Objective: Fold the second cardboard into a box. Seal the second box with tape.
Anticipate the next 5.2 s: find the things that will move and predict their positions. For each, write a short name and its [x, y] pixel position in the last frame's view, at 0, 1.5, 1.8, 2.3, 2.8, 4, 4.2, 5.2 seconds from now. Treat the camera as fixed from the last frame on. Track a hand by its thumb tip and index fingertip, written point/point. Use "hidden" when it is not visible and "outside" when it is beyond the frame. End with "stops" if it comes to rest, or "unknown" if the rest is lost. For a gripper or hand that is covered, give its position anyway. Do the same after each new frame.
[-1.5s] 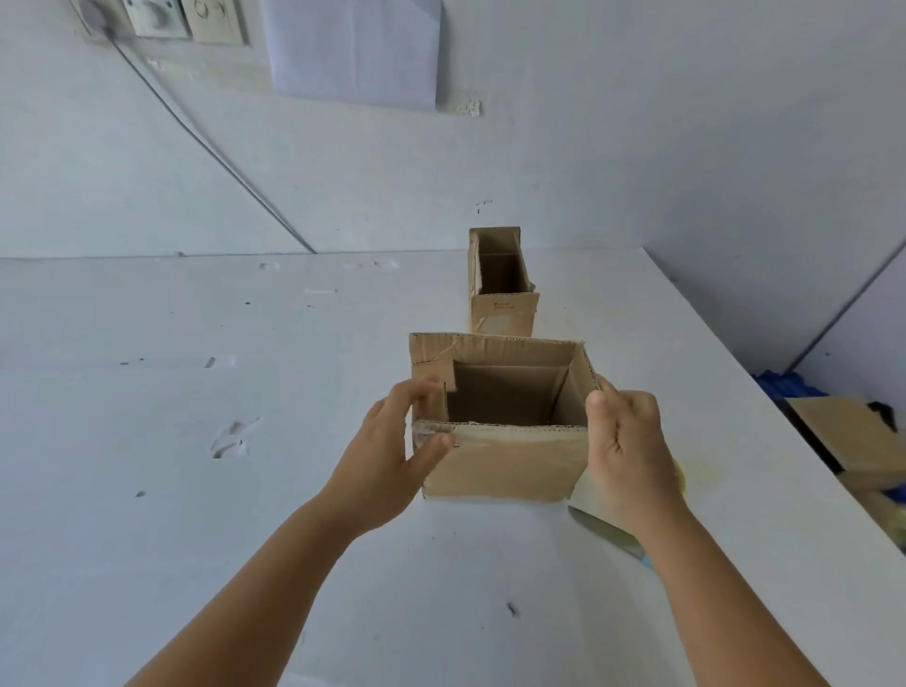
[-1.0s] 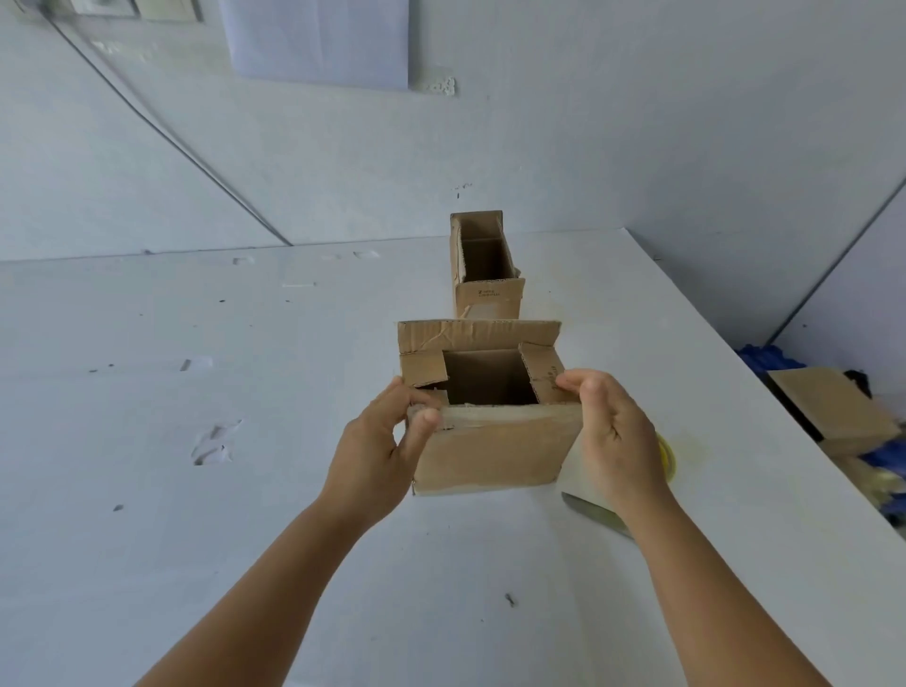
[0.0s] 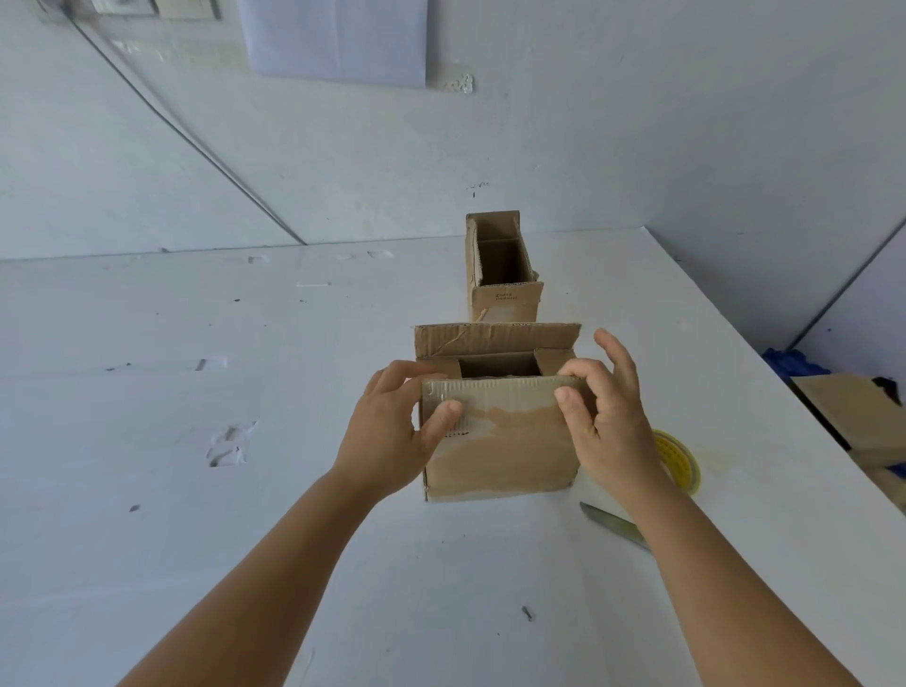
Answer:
yellow tape roll: [671, 465] [671, 465] [671, 465] [683, 482] [692, 455] [583, 343] [584, 342] [542, 352]
left hand: [457, 399]/[451, 385] [513, 431]/[491, 368] [517, 425]/[501, 368] [520, 427]/[507, 370] [525, 430]/[502, 377] [505, 375]/[510, 352] [507, 368]/[512, 365] [483, 369]/[464, 379]
right hand: [560, 387]/[557, 380] [567, 393]/[563, 373] [634, 398]/[615, 373] [660, 506]/[641, 471] [652, 450]/[644, 427] [526, 381]/[541, 369] [524, 381]/[540, 369] [528, 353]/[567, 313]

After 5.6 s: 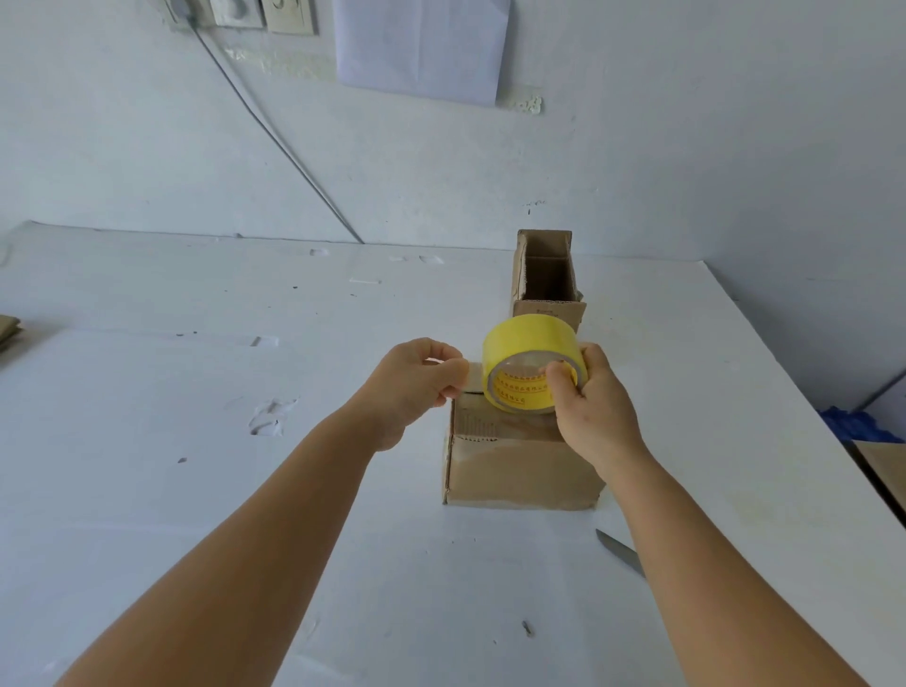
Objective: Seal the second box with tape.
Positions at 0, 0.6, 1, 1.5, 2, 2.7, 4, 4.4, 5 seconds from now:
yellow tape roll: [534, 364] [513, 359] [518, 354] [515, 362] [517, 368] [508, 374] [672, 379] [692, 410] [679, 426]
left hand: [463, 373]/[465, 371] [444, 357]/[448, 362] [431, 364]/[437, 370] [422, 382]/[426, 391] [428, 433]/[435, 433] [476, 445]/[441, 384] [528, 444]/[500, 344] [526, 445]/[498, 346] [563, 446]/[524, 349]
right hand: [551, 358]/[555, 362] [529, 355]/[547, 357] [547, 347]/[552, 357] [535, 354]/[552, 350] [540, 363]/[551, 357] [536, 364]/[551, 364] [642, 320]/[658, 349] [639, 369]/[666, 386] [628, 385]/[654, 401]

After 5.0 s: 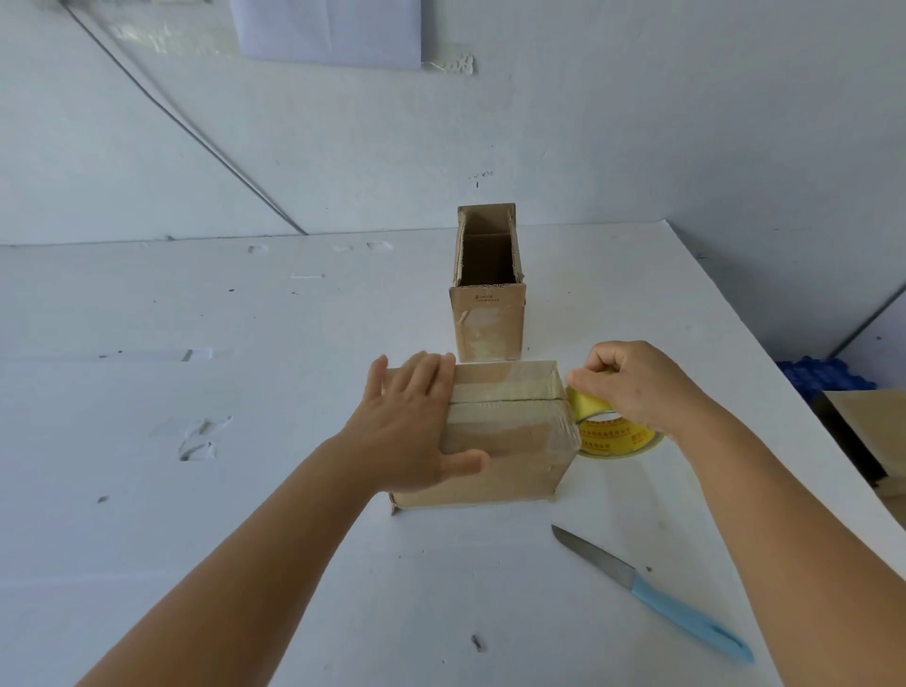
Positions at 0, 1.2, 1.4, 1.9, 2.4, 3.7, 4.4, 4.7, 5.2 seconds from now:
brown cardboard box: [478, 432] [376, 468] [375, 474] [406, 463] [409, 476] [411, 470] [404, 470] stops
yellow tape roll: [613, 421] [575, 448] [575, 449] [583, 452] [544, 440] [548, 447] [534, 434] [558, 449] [553, 448]
knife with blue handle: [641, 586] [641, 586] [641, 586] [641, 586] [641, 586] [572, 477] [561, 568] [598, 587] [598, 587]
left hand: [494, 452]/[452, 346] [509, 500]/[480, 381] [516, 438]/[476, 387] [498, 437]/[562, 402] [504, 406]/[564, 385] [511, 419]/[557, 384] [513, 420]/[551, 360] stops
right hand: [567, 373]/[595, 389] [540, 423]/[548, 434] [538, 421]/[545, 428] [551, 425]/[554, 427] [579, 529]/[593, 488] [578, 471]/[551, 418] [576, 566]/[550, 548] [542, 474]/[574, 448] [540, 442]/[555, 424]

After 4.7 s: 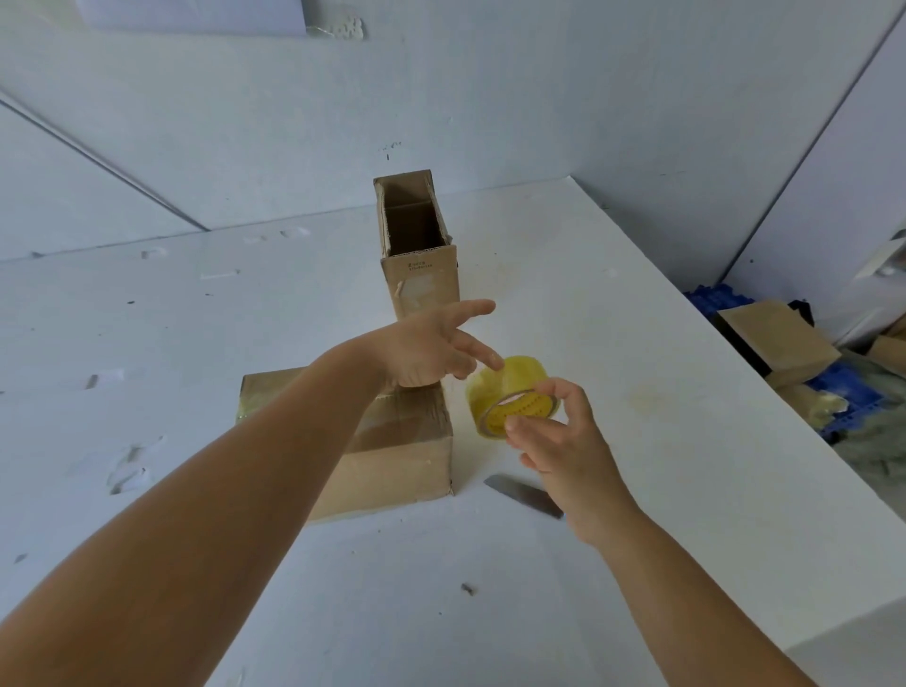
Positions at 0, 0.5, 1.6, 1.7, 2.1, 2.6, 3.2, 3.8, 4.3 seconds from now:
brown cardboard box: [368, 443] [367, 444] [367, 440] [367, 440] [364, 440] [358, 451] [351, 446] [333, 453] [333, 460]
yellow tape roll: [511, 397] [506, 397] [546, 403] [564, 393] [542, 397] stops
left hand: [466, 372]/[491, 306] [469, 372]/[493, 305] [471, 368]/[503, 306] [472, 367]/[506, 309] [447, 353]/[489, 291] [390, 364]/[397, 343] [326, 428]/[336, 375] [261, 447]/[237, 411] [265, 453]/[248, 428]
right hand: [503, 414]/[527, 386] [495, 388]/[506, 368] [548, 398]/[531, 366] [546, 409]/[533, 371] [507, 339]/[485, 379] [456, 383]/[457, 411] [431, 367]/[425, 375] [396, 412]/[409, 395] [402, 421]/[383, 448]

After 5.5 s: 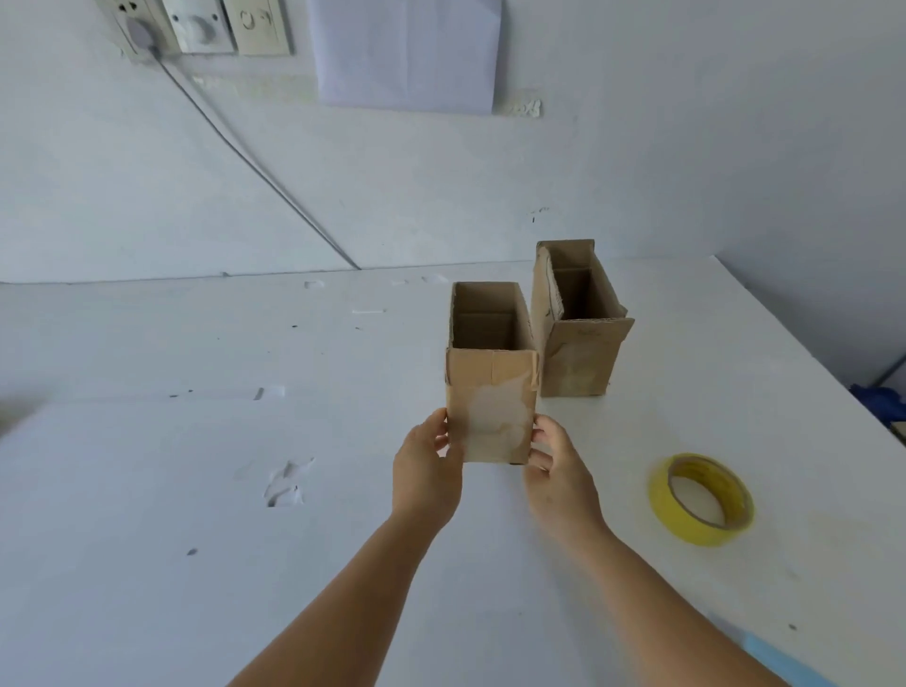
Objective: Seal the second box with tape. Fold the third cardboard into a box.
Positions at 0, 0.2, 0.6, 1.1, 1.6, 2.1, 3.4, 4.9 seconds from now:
brown cardboard box: [491, 374] [505, 353] [510, 334] [512, 328] [516, 320] stops
left hand: [457, 431]/[455, 409] [467, 428]/[470, 394] [486, 415]/[478, 372] [493, 410]/[484, 364] [459, 456]/[447, 406] [197, 628]/[194, 550] outside outside
right hand: [527, 459]/[526, 412] [542, 450]/[532, 400] [535, 419]/[542, 374] [535, 413]/[544, 369] [494, 458]/[505, 408] [267, 602]/[285, 519] outside outside

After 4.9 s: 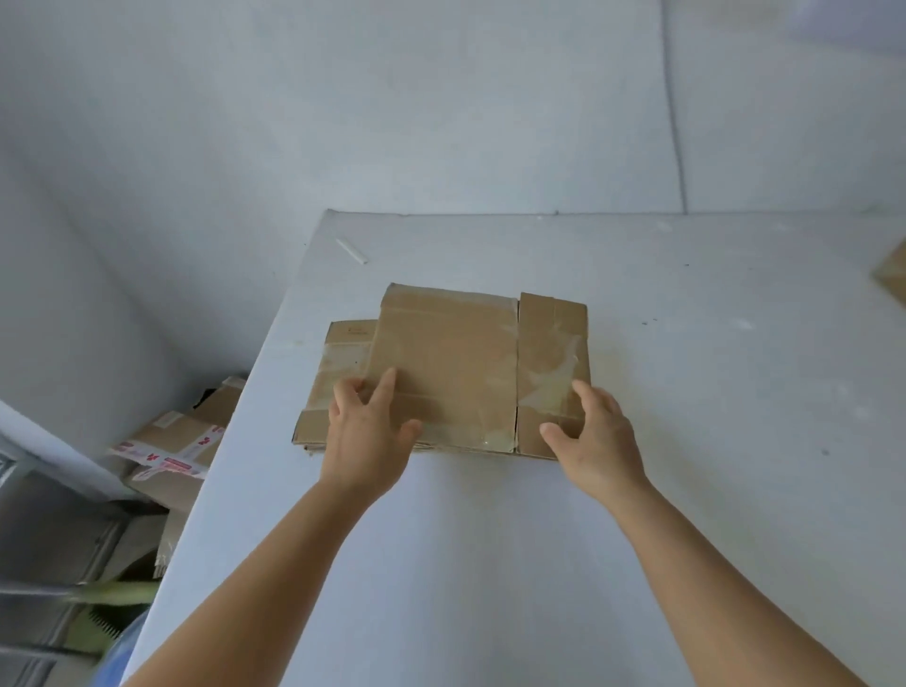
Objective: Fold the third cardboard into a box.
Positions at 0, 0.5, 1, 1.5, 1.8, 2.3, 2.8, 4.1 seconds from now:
brown cardboard box: [478, 371] [692, 440] outside outside outside outside outside outside
left hand: [413, 414]/[388, 361] [660, 499]/[629, 432] outside outside outside outside outside outside
right hand: [546, 420]/[576, 377] [844, 535]/[873, 483] outside outside outside outside outside outside

